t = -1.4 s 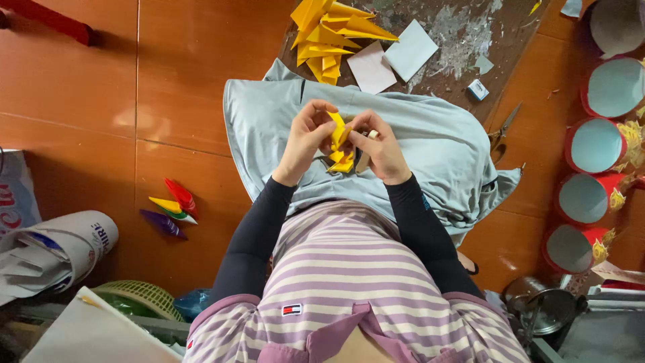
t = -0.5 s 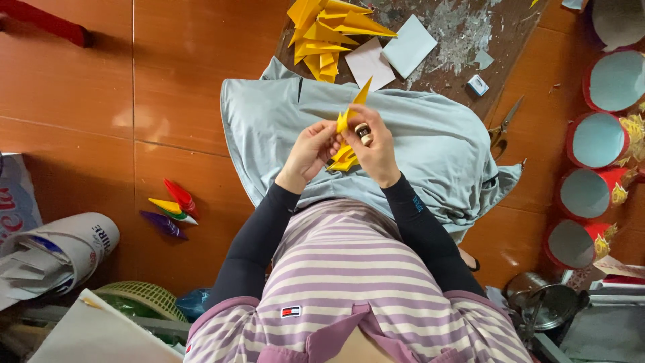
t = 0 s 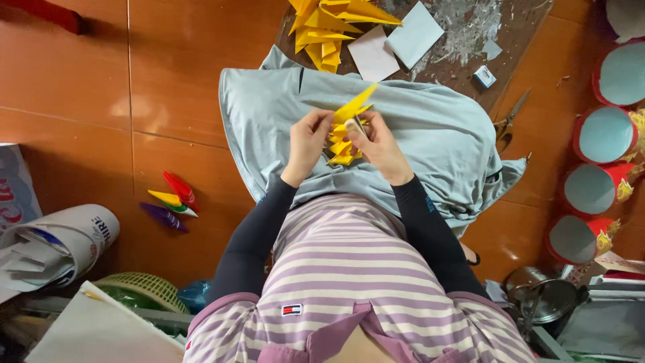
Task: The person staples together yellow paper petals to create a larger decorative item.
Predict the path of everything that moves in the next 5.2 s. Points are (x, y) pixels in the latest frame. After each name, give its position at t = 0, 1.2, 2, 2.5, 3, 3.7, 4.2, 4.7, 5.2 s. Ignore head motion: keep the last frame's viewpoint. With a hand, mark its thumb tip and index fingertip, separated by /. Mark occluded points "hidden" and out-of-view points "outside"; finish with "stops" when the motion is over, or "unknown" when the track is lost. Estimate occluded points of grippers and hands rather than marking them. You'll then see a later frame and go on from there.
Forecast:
small cream stapler: (357, 129) (412, 134) (374, 99) (381, 113) (380, 119) (363, 101) (392, 116) (366, 110) (364, 113)
yellow paper petal: hidden hidden (353, 70) (362, 78) (355, 93) (357, 83) (357, 73) (368, 87) (375, 99)
left hand: (328, 116)/(332, 116) (334, 33)/(331, 22) (342, 81)/(350, 69) (337, 63)/(343, 71) (342, 77)/(349, 87) (345, 90)/(352, 61) (336, 91)/(340, 97) (340, 100)/(343, 94) (342, 120)/(353, 96)
right hand: (351, 130)/(352, 117) (415, 128)/(402, 114) (365, 75)/(360, 70) (379, 68)/(369, 65) (372, 80)/(364, 81) (349, 108)/(345, 100) (380, 95)/(388, 73) (364, 110)/(359, 98) (360, 108)/(355, 106)

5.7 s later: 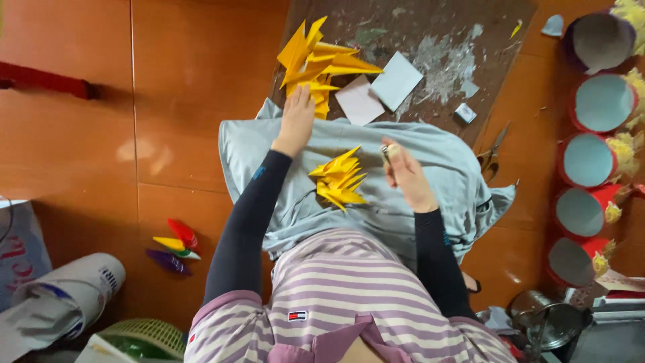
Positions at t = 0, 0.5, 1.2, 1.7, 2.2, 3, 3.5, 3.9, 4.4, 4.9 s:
small cream stapler: (389, 158) (360, 169) (353, 187) (351, 186) (351, 186) (336, 164) (347, 173) (334, 183) (343, 187) (397, 165)
yellow paper petal: hidden (332, 131) (338, 153) (330, 165) (325, 162) (344, 148) (323, 139) (339, 169) (332, 177) hidden
left hand: (307, 114)/(310, 98) (321, 134)/(323, 126) (322, 156)/(325, 155) (319, 155)/(325, 160) (327, 161)/(325, 148) (325, 160)/(331, 165) (310, 148)/(315, 149) (317, 178)/(323, 165) (315, 193)/(320, 182) (329, 81)/(332, 75)
right hand: (393, 152)/(382, 142) (351, 163)/(342, 151) (348, 152)/(347, 145) (338, 158)/(335, 156) (330, 171)/(331, 169) (334, 168)/(335, 151) (357, 156)/(340, 152) (327, 183)/(323, 174) (338, 189)/(338, 186) (400, 154)/(390, 149)

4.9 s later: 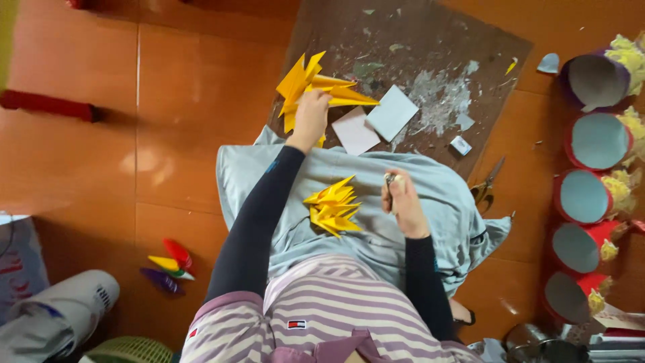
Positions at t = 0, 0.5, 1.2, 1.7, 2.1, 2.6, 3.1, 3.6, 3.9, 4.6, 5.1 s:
small cream stapler: (391, 189) (397, 199) (344, 194) (345, 200) (342, 199) (333, 192) (343, 201) (341, 201) (357, 196) (331, 211) (330, 204)
yellow paper petal: hidden (329, 87) (326, 167) (322, 180) (314, 178) (315, 172) (336, 173) (334, 173) (328, 166) (329, 189) (340, 191)
left hand: (327, 105)/(330, 99) (330, 95)/(328, 93) (308, 170)/(310, 167) (306, 169)/(315, 175) (318, 179)/(317, 172) (314, 181)/(318, 158) (320, 194)/(327, 192) (317, 187)/(320, 194) (311, 182)/(316, 185) (308, 198)/(312, 189) (311, 204)/(320, 190)
right hand: (394, 178)/(385, 172) (396, 182)/(392, 180) (335, 164)/(332, 162) (341, 167)/(335, 164) (321, 187)/(321, 184) (322, 192)/(320, 187) (326, 197)/(330, 195) (322, 197)/(328, 175) (366, 179)/(362, 165) (325, 213)/(325, 194) (323, 203)/(322, 203)

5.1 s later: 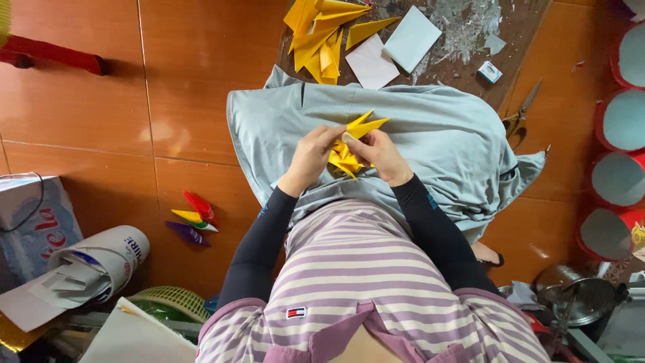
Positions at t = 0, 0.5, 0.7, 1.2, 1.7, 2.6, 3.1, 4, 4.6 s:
small cream stapler: (354, 143) (381, 143) (405, 131) (401, 134) (376, 106) (372, 145) (358, 126) (371, 123) (355, 139)
yellow paper petal: hidden hidden hidden (311, 32) (350, 93) (348, 122) (339, 113) (347, 93) (359, 123)
left hand: (334, 143)/(343, 127) (339, 173)/(340, 156) (332, 117)/(332, 101) (321, 50)/(318, 49) (344, 98)/(350, 92) (342, 113)/(347, 103) (337, 117)/(340, 96) (335, 110)/(339, 111) (339, 149)/(342, 129)
right hand: (346, 141)/(345, 143) (381, 142)/(375, 141) (407, 120)/(395, 115) (396, 112)/(390, 111) (357, 99)/(356, 92) (354, 116)/(355, 115) (339, 135)/(334, 131) (379, 106)/(369, 96) (350, 134)/(353, 140)

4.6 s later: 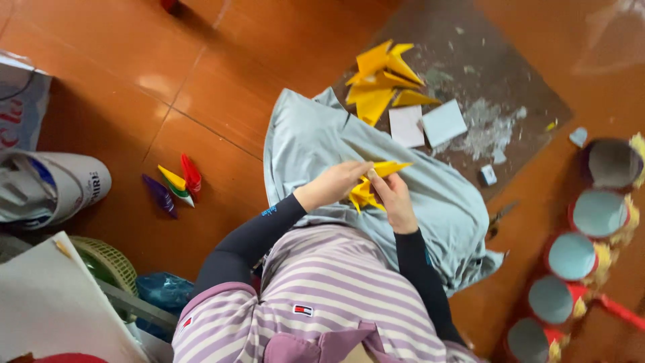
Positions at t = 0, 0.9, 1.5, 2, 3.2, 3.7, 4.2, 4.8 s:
small cream stapler: (375, 179) (408, 196) (401, 186) (392, 192) (388, 204) (386, 202) (378, 193) (397, 182)
yellow paper petal: (387, 168) (364, 168) stops
yellow paper petal: hidden (368, 101) (364, 104) (375, 121) (376, 173) (374, 172) (380, 158) (384, 155)
left hand: (359, 181)/(371, 166) (363, 120)/(366, 112) (351, 116)/(357, 116) (359, 123)/(360, 119) (359, 161)/(363, 168) (367, 174)/(374, 171) (366, 173)/(375, 159) (356, 165)/(358, 170)
right hand: (374, 174)/(372, 179) (411, 185)/(405, 178) (390, 177)/(387, 176) (381, 185)/(385, 176) (394, 177)/(384, 173) (378, 183)/(380, 180) (364, 183)/(367, 178) (384, 174)/(404, 159)

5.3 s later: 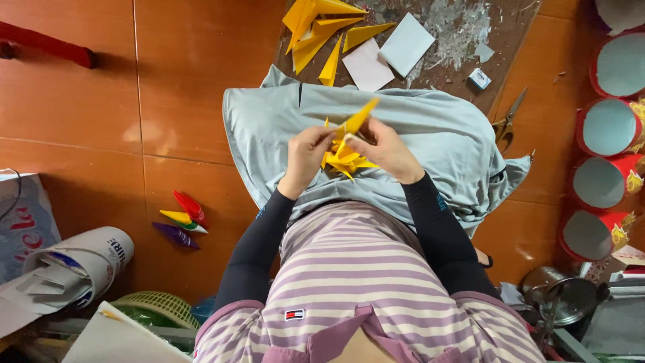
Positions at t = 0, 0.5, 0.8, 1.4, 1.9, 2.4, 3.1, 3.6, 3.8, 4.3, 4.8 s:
small cream stapler: (356, 143) (347, 147) (358, 133) (372, 137) (378, 128) (378, 124) (369, 146) (378, 146) (368, 139) (369, 154) (370, 159)
yellow paper petal: (306, 49) (306, 49) (306, 49) (306, 49) (306, 49) (315, 53) (307, 117) (330, 141) (339, 140) (349, 134) (348, 139)
left hand: (330, 135)/(332, 129) (330, 157)/(335, 135) (313, 153)/(316, 147) (303, 85)/(299, 74) (311, 65)/(309, 47) (304, 67)/(301, 60) (304, 124)/(299, 117) (323, 143)/(321, 132) (332, 146)/(331, 133) (332, 142)/(331, 133) (324, 134)/(333, 136)
right hand: (352, 138)/(349, 127) (340, 143)/(338, 139) (355, 129)/(350, 126) (383, 118)/(357, 125) (392, 108)/(364, 115) (393, 107)/(370, 108) (387, 125)/(355, 127) (362, 142)/(362, 131) (349, 142)/(346, 129) (362, 129)/(363, 124) (367, 133)/(358, 132)

